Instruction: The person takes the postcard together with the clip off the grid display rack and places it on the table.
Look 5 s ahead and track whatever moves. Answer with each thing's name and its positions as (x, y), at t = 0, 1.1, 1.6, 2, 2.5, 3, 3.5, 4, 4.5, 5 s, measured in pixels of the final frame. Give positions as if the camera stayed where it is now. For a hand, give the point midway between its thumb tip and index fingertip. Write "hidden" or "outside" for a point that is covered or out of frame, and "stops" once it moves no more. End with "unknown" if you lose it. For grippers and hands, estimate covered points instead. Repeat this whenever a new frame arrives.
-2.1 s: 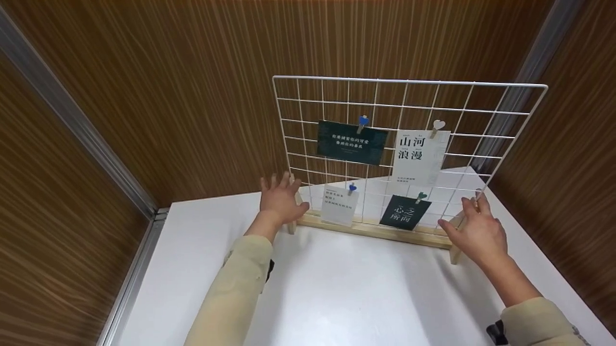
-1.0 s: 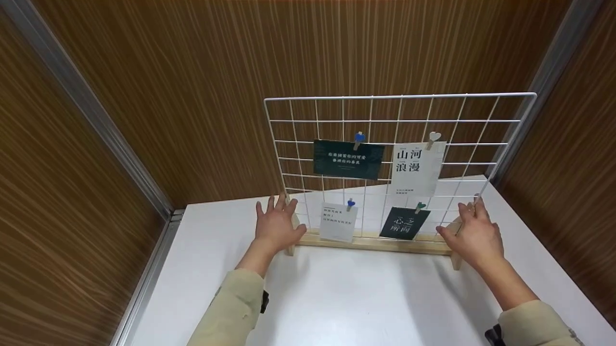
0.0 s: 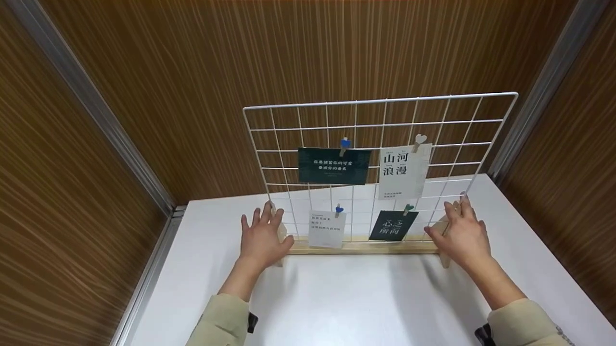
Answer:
left hand: (292, 220) (291, 221) (291, 221) (290, 222) (291, 222) (290, 222) (290, 221) (290, 214) (296, 200) (302, 176)

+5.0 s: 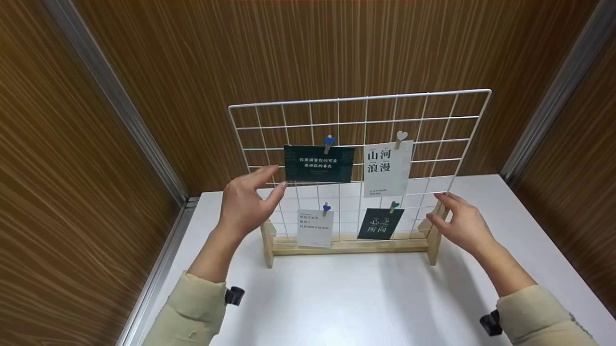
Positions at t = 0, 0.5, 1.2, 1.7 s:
left hand: (287, 173) (288, 161) stops
right hand: (435, 204) (438, 205) (414, 175) (364, 147)

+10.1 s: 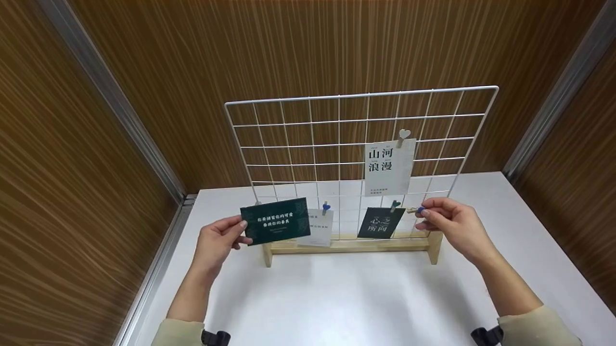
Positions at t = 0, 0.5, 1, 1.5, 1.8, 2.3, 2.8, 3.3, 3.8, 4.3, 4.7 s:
dark green postcard with two lines of small text: (275, 221) (268, 232) (264, 242) (264, 249) (262, 253) (260, 260) (259, 267) (258, 274) (258, 280) stops
wooden clip with blue heart: (416, 210) (430, 220) (440, 228) (449, 241) (453, 247) (454, 252) (456, 257) (458, 260) (457, 264) (455, 266) (454, 268)
left hand: (251, 218) (244, 229) (241, 239) (241, 246) (239, 250) (237, 256) (236, 263) (236, 268) (237, 274) stops
right hand: (425, 208) (440, 220) (450, 227) (460, 239) (463, 245) (464, 250) (467, 254) (467, 259) (466, 263) stops

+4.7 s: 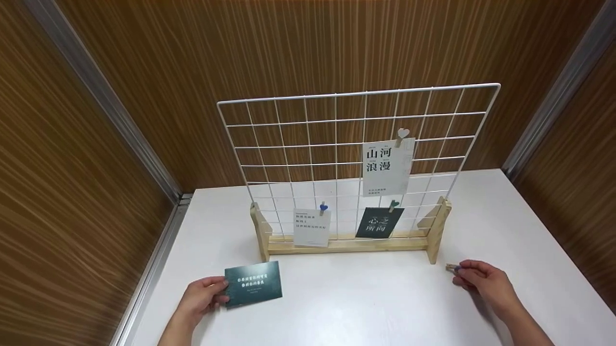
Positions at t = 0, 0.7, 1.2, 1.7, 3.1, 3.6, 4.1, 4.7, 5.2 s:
dark green postcard with two lines of small text: (253, 284) (251, 286) (251, 286) (251, 285) (253, 301) stops
left hand: (232, 279) (230, 278) (228, 277) (228, 277) (226, 265) (243, 243) (272, 211) (317, 176) (340, 162)
right hand: (464, 266) (465, 268) (466, 268) (465, 268) (475, 253) (488, 228) (490, 191) (456, 155) (428, 139)

